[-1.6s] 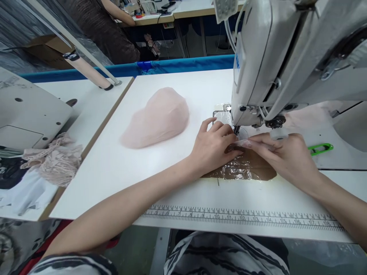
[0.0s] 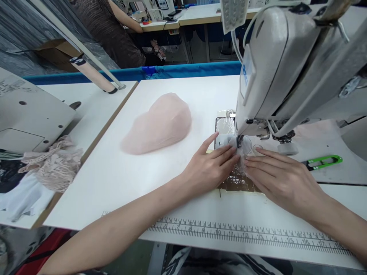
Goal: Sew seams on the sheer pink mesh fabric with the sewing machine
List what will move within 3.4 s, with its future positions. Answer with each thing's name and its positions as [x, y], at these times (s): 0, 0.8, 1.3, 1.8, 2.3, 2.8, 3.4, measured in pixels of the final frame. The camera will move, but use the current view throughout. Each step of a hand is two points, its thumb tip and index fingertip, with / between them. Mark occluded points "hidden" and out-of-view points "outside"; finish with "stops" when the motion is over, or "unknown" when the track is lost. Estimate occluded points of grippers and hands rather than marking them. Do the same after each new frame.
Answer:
left hand: [232, 166]/[241, 159] [236, 169]/[241, 159] [237, 163]/[239, 149] [239, 167]/[239, 151] [239, 161]/[239, 145] [239, 158]/[238, 143] [236, 160]/[242, 147]
right hand: [257, 171]/[244, 171] [255, 171]/[242, 169] [255, 165]/[242, 159] [248, 168]/[243, 159] [247, 164]/[243, 154] [249, 159]/[242, 147] [253, 161]/[245, 162]

